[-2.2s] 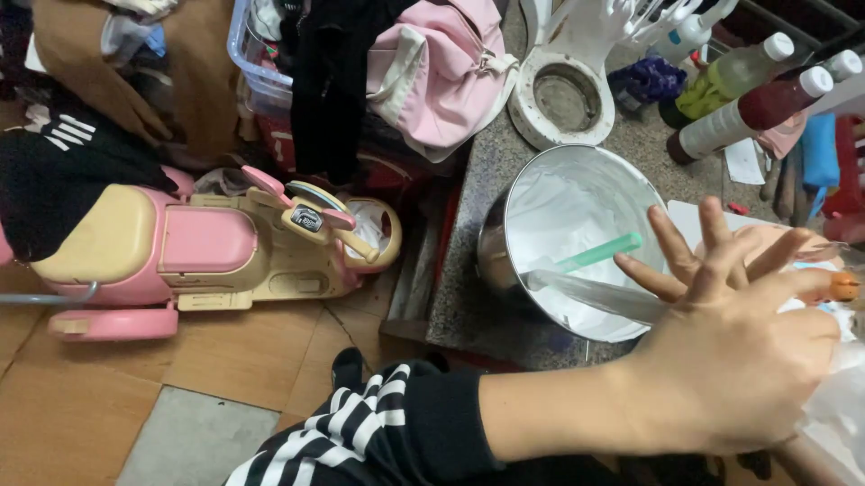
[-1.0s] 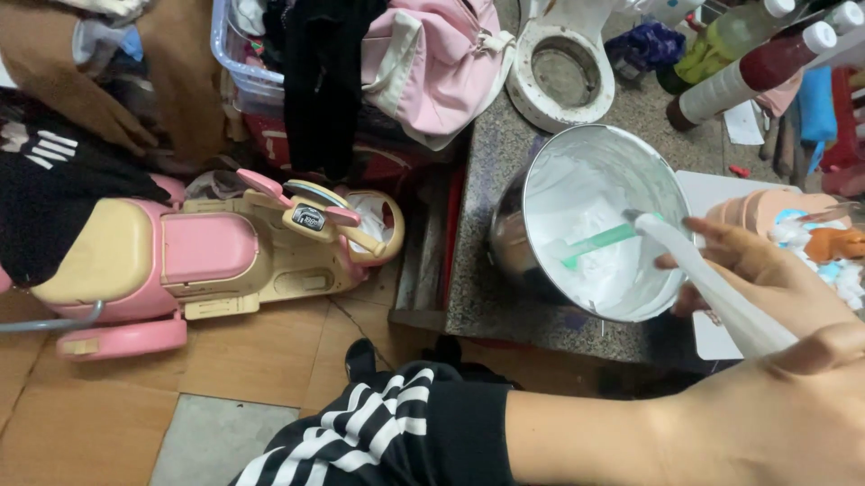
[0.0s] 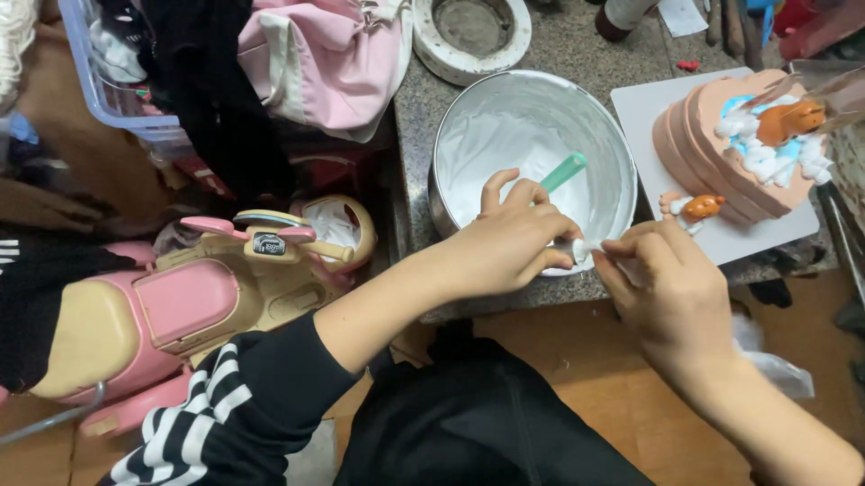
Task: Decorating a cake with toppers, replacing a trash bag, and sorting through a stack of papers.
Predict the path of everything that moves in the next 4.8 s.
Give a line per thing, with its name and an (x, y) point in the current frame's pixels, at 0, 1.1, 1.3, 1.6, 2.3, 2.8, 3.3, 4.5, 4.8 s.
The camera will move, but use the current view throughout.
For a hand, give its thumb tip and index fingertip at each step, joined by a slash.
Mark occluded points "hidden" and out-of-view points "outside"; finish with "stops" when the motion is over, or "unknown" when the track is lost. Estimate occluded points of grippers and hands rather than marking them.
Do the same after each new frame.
clear piping bag with white cream and metal tip: (747, 344) (718, 326) (708, 357) (705, 360) (697, 299) (730, 352) outside outside outside
left hand: (566, 262)/(564, 240) (555, 230)/(551, 224) (559, 241)/(564, 234) (558, 241)/(556, 232) (551, 232)/(549, 225) (514, 231)/(538, 205) (572, 443)/(610, 405) outside (823, 288)/(836, 265)
right hand: (604, 258)/(619, 252) (586, 256)/(592, 225) (596, 248)/(602, 240) (574, 263)/(572, 245) (553, 236)/(554, 239) (588, 305)/(572, 293) (603, 452)/(594, 417) outside outside

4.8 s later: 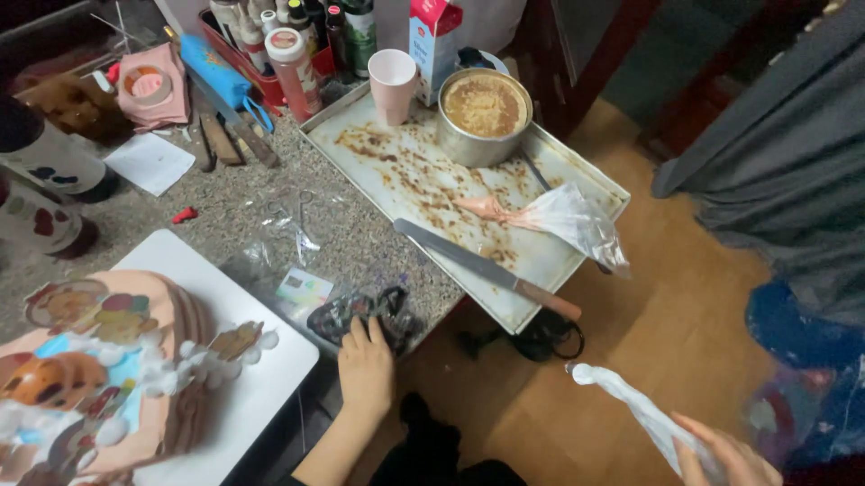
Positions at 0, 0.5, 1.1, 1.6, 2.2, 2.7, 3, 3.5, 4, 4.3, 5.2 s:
clear piping bag with white cream and metal tip: (662, 429) (551, 188) (502, 193) (398, 144) (406, 116) stops
piping bag with peach frosting: (543, 216) (543, 216) (500, 210) (397, 164) (382, 138) stops
palette knife with wooden handle: (487, 270) (487, 270) (487, 270) (487, 270) (487, 270) (487, 270) (494, 264) (480, 250) (369, 179) (255, 123) (205, 85)
long knife with black handle: (538, 175) (538, 175) (538, 175) (538, 175) (556, 181) (575, 242) (520, 262) (470, 269) (377, 166) (261, 113) (227, 87)
dark patterned cloth: (362, 317) (374, 322) (361, 313) (365, 318) (359, 311) (357, 308) (361, 310) (367, 303) (371, 293) (381, 282) (381, 275)
left hand: (376, 343)/(368, 316) (373, 320)/(378, 325) (360, 311)/(367, 315) (363, 311)/(370, 315) (362, 307)/(362, 310) (369, 298)/(360, 313) (368, 297)/(364, 314) (391, 305)/(348, 290) (381, 289)/(366, 267) (379, 282)/(373, 264) (381, 278)/(372, 258)
right hand: (678, 446)/(677, 419) (554, 190)/(543, 175) (531, 223)/(530, 204) (403, 172)/(410, 154) (561, 227)/(569, 202) (623, 284)/(612, 268) (575, 280)/(558, 283) (539, 289)/(528, 259) (410, 198)/(396, 201) (278, 142)/(280, 142) (298, 156)/(287, 145)

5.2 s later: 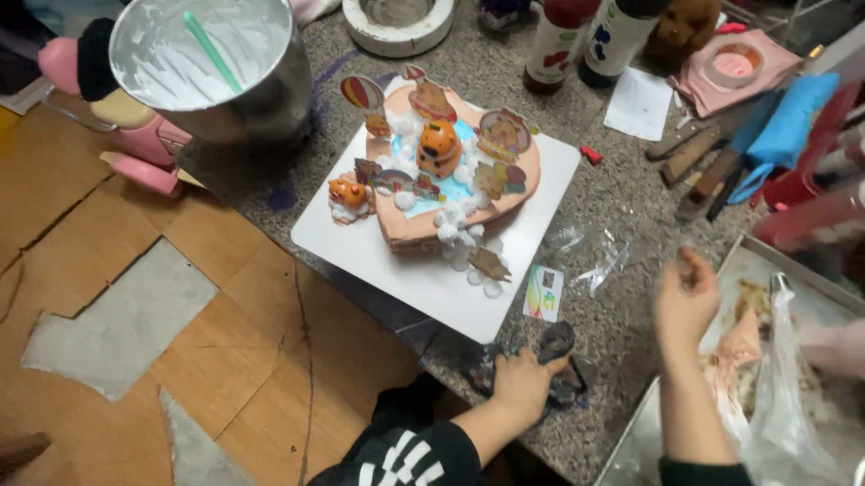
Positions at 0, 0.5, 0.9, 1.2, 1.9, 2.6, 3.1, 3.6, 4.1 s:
dark patterned cloth: (541, 364) (544, 378) (521, 409) (436, 431) (478, 418) outside outside (482, 433) (403, 298)
white and green plastic card: (543, 293) (543, 293) (543, 293) (538, 268) (567, 344) outside outside (598, 430) (541, 353)
left hand: (539, 379)/(560, 363) (544, 403)/(564, 382) (483, 418)/(505, 390) (416, 421)/(445, 410) (466, 415)/(485, 392) outside outside (471, 402)/(487, 397) (390, 338)/(399, 336)
right hand: (672, 269)/(682, 253) outside/(559, 474) (568, 333)/(562, 319) (543, 289)/(551, 231) (581, 337)/(590, 322) outside/(564, 477) outside (639, 462)/(648, 450) (594, 320)/(604, 317)

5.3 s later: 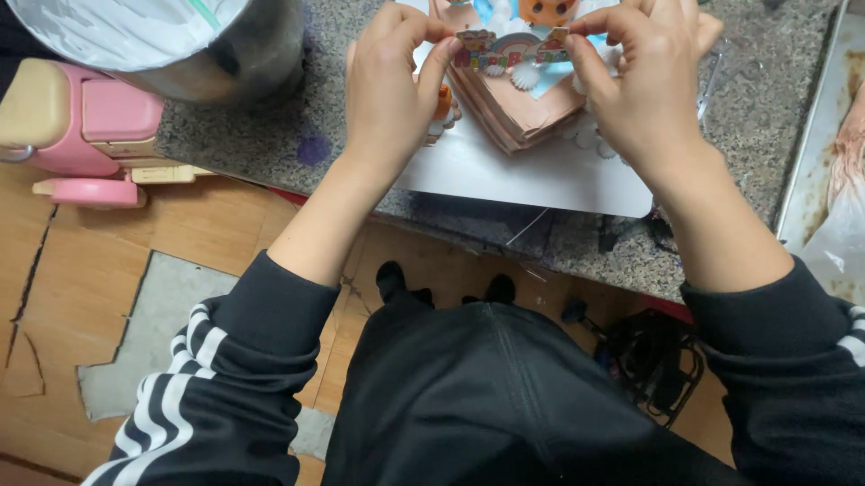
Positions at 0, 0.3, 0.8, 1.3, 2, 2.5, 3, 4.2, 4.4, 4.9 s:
dark patterned cloth: (655, 232) (655, 232) (655, 232) (655, 232) (655, 232) (655, 232) (655, 232) (692, 206) (700, 202) (683, 204)
rainbow Happy Birthday topper: (514, 49) (513, 49) (510, 57) (506, 54) (506, 55) (505, 40) (516, 31) (797, 195) (788, 186) (813, 189)
left hand: (452, 45)/(447, 45) (455, 38)/(451, 33) (455, 40)/(453, 38) (449, 40)/(440, 46) (445, 48)/(442, 44) (442, 30)/(439, 27) (440, 41)/(441, 42) (768, 233)/(752, 223) (768, 228)/(753, 220) (779, 234)/(767, 224)
right hand: (568, 41)/(575, 35) (565, 45)/(573, 44) (563, 52)/(571, 51) (562, 53)/(571, 50) (562, 51)/(567, 46) (567, 41)/(573, 39) (704, 29)/(703, 14) (847, 249)/(840, 258) (862, 243)/(858, 252) (815, 228)/(825, 220)

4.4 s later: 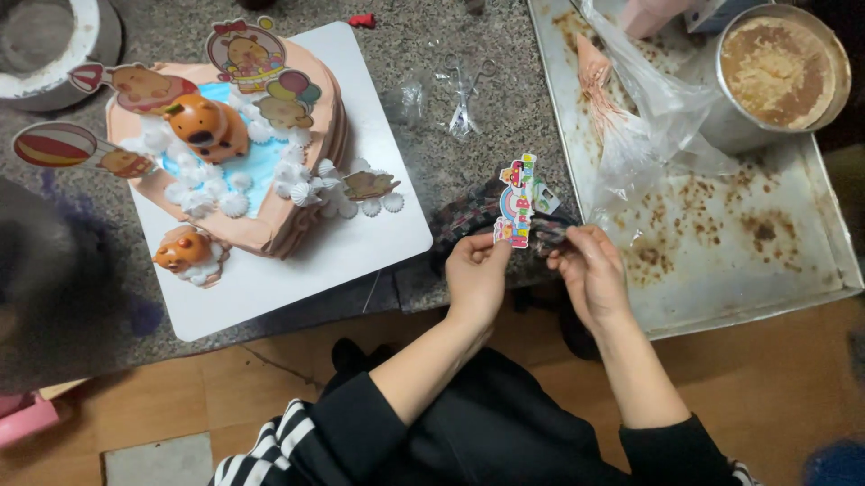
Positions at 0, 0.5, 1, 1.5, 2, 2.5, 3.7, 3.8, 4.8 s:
dark patterned cloth: (493, 219) (489, 221) (483, 222) (479, 226) (482, 222) (512, 239) stops
rainbow Happy Birthday topper: (515, 201) (538, 195) (537, 205) (532, 216) (536, 223) (485, 277) (163, 229) (169, 226) (177, 226)
left hand: (508, 246)/(501, 240) (521, 244)/(513, 239) (522, 248)/(512, 240) (517, 258)/(508, 249) (514, 273)/(506, 264) (426, 314)/(430, 300) (106, 253)/(99, 238) (113, 249)/(108, 234) (123, 245)/(120, 233)
right hand: (572, 230)/(574, 238) (537, 233)/(543, 222) (544, 223)/(570, 214) (543, 215)/(557, 208) (559, 191)/(577, 198) (585, 194)/(588, 170) (258, 188)/(251, 181) stops

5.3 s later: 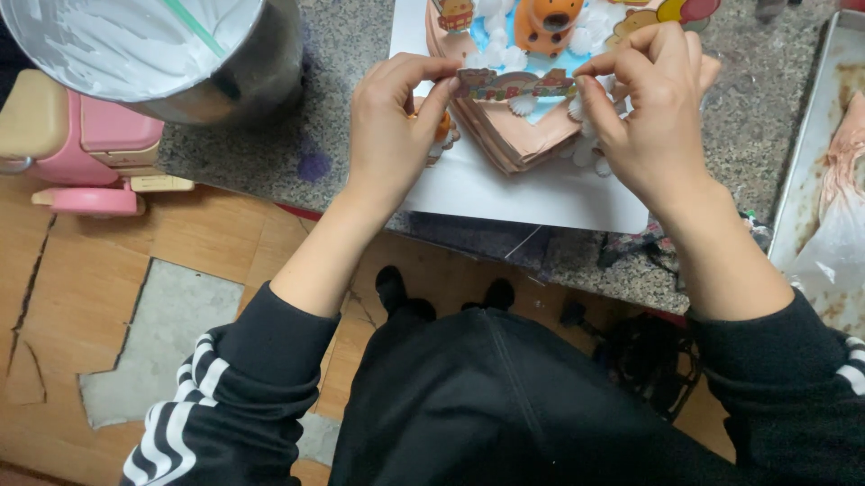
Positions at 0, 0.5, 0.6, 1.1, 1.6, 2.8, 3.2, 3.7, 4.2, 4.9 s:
dark patterned cloth: (646, 250) (646, 250) (646, 250) (646, 250) (646, 250) (721, 181) (743, 227) stops
rainbow Happy Birthday topper: (516, 85) (513, 85) (513, 85) (511, 84) (547, 65) stops
left hand: (453, 84)/(455, 74) (451, 84)/(455, 70) (451, 84)/(455, 70) (449, 81)/(450, 63) (447, 84)/(446, 58) (657, 315)/(663, 296) (605, 362)/(614, 342) (430, 459)/(446, 432) (351, 452)/(386, 446) (321, 429)/(354, 444)
right hand: (582, 80)/(585, 73) (581, 80)/(583, 73) (579, 78)/(581, 73) (586, 69)/(585, 67) (599, 59)/(588, 68) (727, 207)/(718, 197) (695, 264)/(705, 232) (438, 473)/(428, 455) outside outside

